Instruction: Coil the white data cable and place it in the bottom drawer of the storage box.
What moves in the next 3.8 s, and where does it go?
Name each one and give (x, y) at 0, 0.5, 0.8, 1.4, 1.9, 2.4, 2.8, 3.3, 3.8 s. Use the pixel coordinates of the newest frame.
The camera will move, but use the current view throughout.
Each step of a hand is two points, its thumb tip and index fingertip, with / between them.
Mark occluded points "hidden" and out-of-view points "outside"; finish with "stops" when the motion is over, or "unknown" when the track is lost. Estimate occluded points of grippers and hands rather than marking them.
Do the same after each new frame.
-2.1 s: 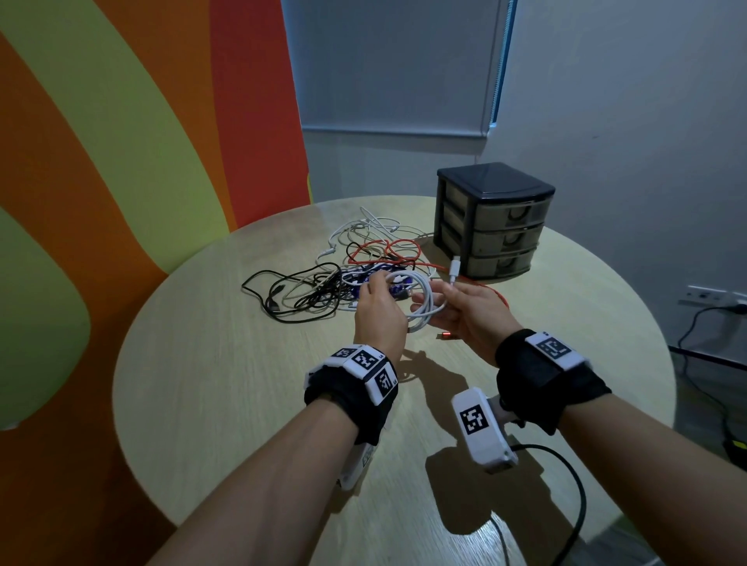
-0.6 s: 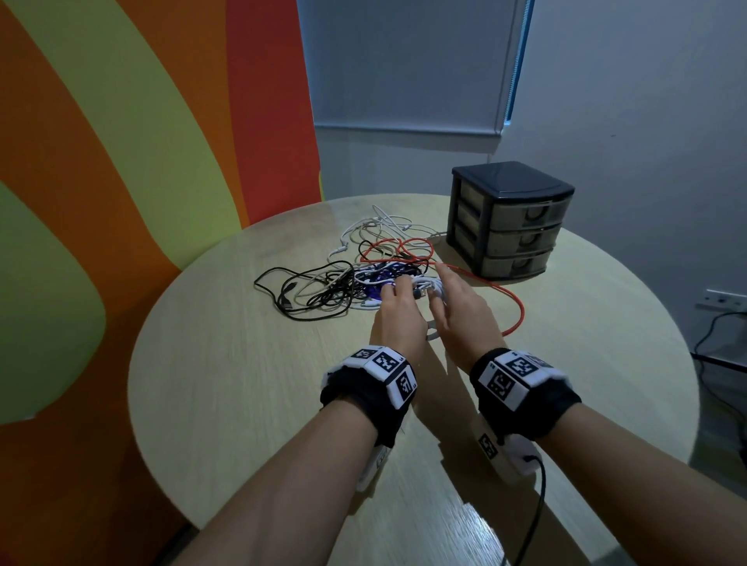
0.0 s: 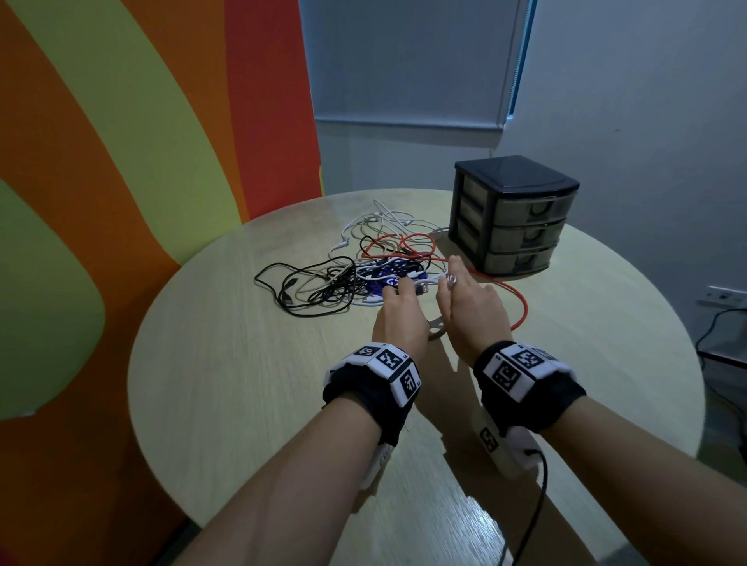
white data cable: (432, 299) (441, 301) (445, 304) (464, 310) (502, 306) (515, 318) (535, 295) (523, 281) (501, 272)
left hand: (406, 304)/(407, 279) (410, 290)/(413, 273) (430, 279)/(429, 272) (449, 279)/(452, 277) (472, 291)/(485, 282) (496, 280)/(498, 279) (536, 288)/(524, 256) (507, 276)/(521, 261) (489, 261)/(499, 269)
right hand: (441, 280)/(449, 258) (437, 280)/(446, 285) (449, 290)/(464, 287) (469, 301)/(486, 288) (508, 299)/(529, 279) (531, 308)/(526, 283) (546, 285)/(538, 268) (533, 283)/(521, 269) (548, 266)/(531, 256)

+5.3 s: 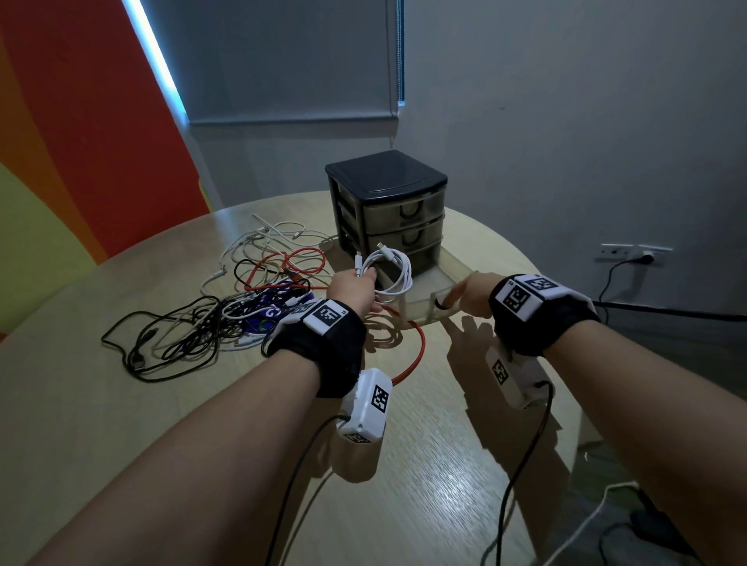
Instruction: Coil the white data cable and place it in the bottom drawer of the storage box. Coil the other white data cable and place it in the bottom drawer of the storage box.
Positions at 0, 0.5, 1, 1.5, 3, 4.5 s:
white data cable: (388, 271) (406, 261) (427, 278) (443, 283) (422, 292) (422, 292)
white data cable: (268, 240) (268, 240) (268, 240) (268, 240) (268, 240) (303, 225)
left hand: (371, 267)/(377, 277) (389, 258)/(389, 265) (418, 265)/(415, 273) (420, 280)/(416, 285) (359, 275)/(361, 274) (257, 204)/(259, 218)
right hand: (460, 299)/(456, 297) (452, 252)/(454, 274) (444, 263)/(441, 263) (480, 269)/(468, 266) (407, 255)/(397, 253) (310, 300)/(320, 274)

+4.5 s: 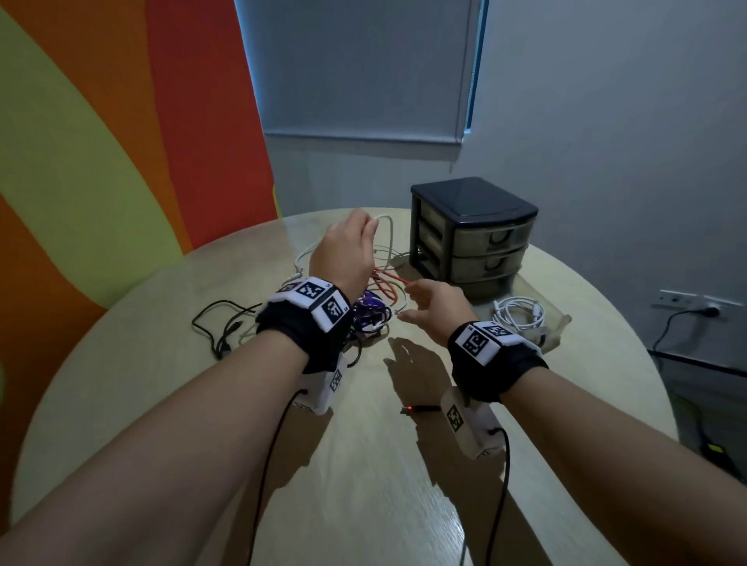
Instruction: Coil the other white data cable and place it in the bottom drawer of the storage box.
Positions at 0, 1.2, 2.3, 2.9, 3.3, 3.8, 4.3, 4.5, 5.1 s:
white data cable: (385, 239) (425, 232) (420, 307) (426, 319) (411, 302) (413, 290) (408, 295) (412, 293) (421, 298)
left hand: (372, 218)/(367, 231) (367, 274)/(355, 288) (383, 279)/(372, 288) (392, 358)/(414, 337) (379, 316)/(373, 320) (352, 280)/(350, 290) (417, 322)/(413, 330) (439, 358)/(432, 353) (397, 273)/(416, 277)
right hand: (397, 312)/(406, 289) (505, 127)/(487, 180) (501, 170)/(464, 219) (425, 328)/(426, 318) (425, 310)/(411, 315) (413, 324)/(402, 293) (423, 312)/(413, 291) (431, 312)/(413, 287) (422, 306)/(408, 288)

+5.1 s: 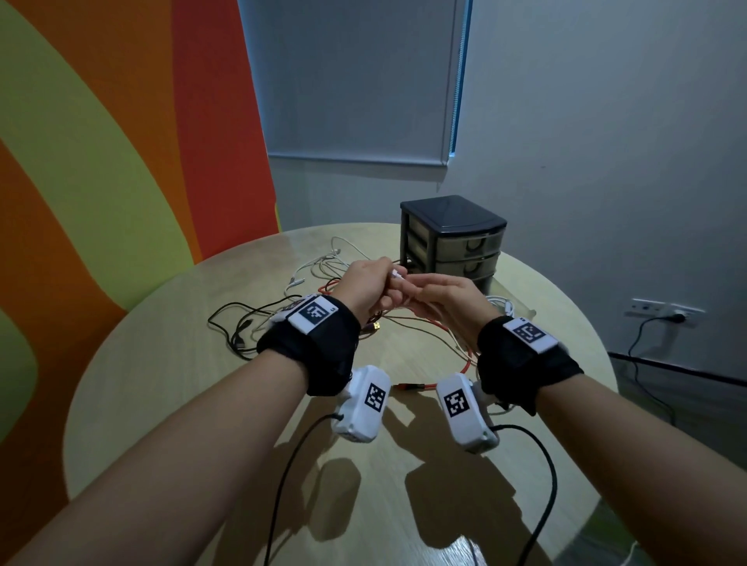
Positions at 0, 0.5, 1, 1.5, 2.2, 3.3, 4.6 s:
white data cable: (409, 294) (423, 286) (426, 268) (423, 299) (414, 293) (440, 303) (425, 310)
left hand: (388, 270)/(404, 273) (414, 256)/(428, 286) (425, 307)/(419, 323) (392, 275)/(387, 294) (405, 286)/(402, 303) (367, 285)/(360, 301) (418, 290)/(417, 312)
right hand: (408, 295)/(397, 282) (412, 271)/(404, 271) (435, 244)/(424, 261) (416, 272)/(448, 297) (415, 285)/(408, 290) (443, 275)/(449, 296) (427, 274)/(436, 302)

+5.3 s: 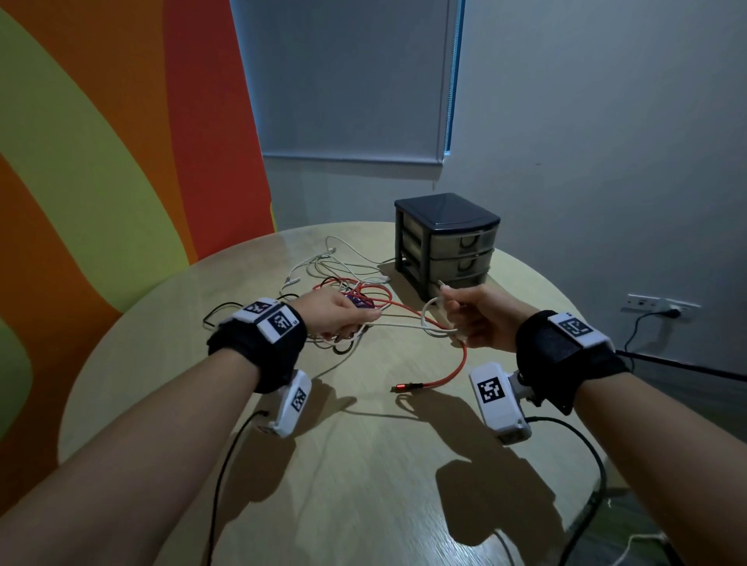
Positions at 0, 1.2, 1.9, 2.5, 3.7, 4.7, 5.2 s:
white data cable: (435, 317) (424, 288) (444, 290) (425, 305) (445, 286) (427, 344) (453, 287)
left hand: (384, 309)/(345, 328) (437, 308)/(439, 306) (390, 303)/(369, 331) (398, 267)/(392, 276) (421, 312)/(416, 331) (407, 299)/(414, 298) (452, 310)/(450, 305)
right hand: (438, 290)/(458, 306) (424, 269)/(426, 296) (458, 267)/(476, 283) (432, 274)/(448, 294) (461, 268)/(458, 282) (420, 323)/(427, 335) (432, 301)/(430, 307)

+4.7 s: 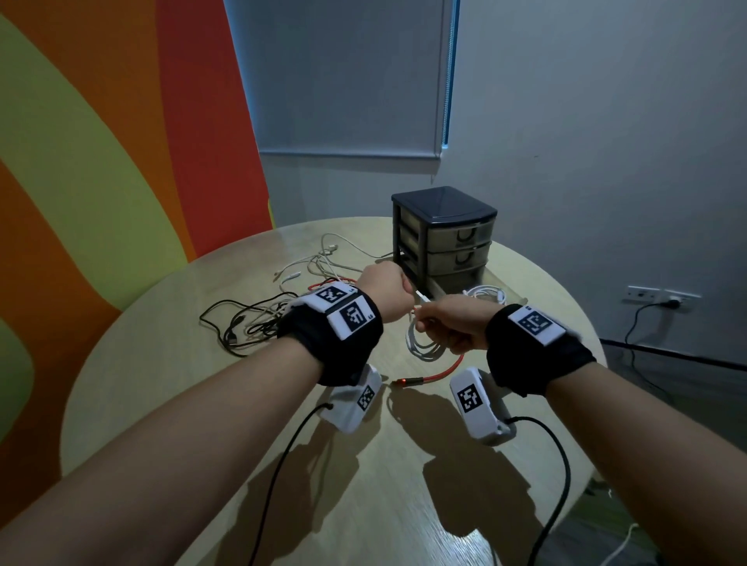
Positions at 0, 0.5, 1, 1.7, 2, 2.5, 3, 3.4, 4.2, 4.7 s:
white data cable: (424, 336) (449, 279) (434, 287) (419, 298) (418, 306) (412, 295) (417, 296) (418, 297) (422, 299) (414, 292)
left hand: (404, 292)/(411, 291) (449, 302)/(446, 297) (419, 310)/(414, 302) (410, 293)/(423, 295) (401, 294)/(415, 293) (398, 284)/(410, 285) (404, 291)/(421, 293) (429, 288)/(417, 290) (398, 258)/(400, 274) (400, 260)/(402, 272)
right hand: (417, 316)/(424, 327) (429, 293)/(426, 300) (445, 272)/(440, 285) (429, 261)/(423, 298) (430, 261)/(426, 311) (418, 283)/(415, 292) (425, 274)/(416, 291) (424, 272)/(415, 290) (435, 266)/(421, 292) (420, 286)/(405, 288)

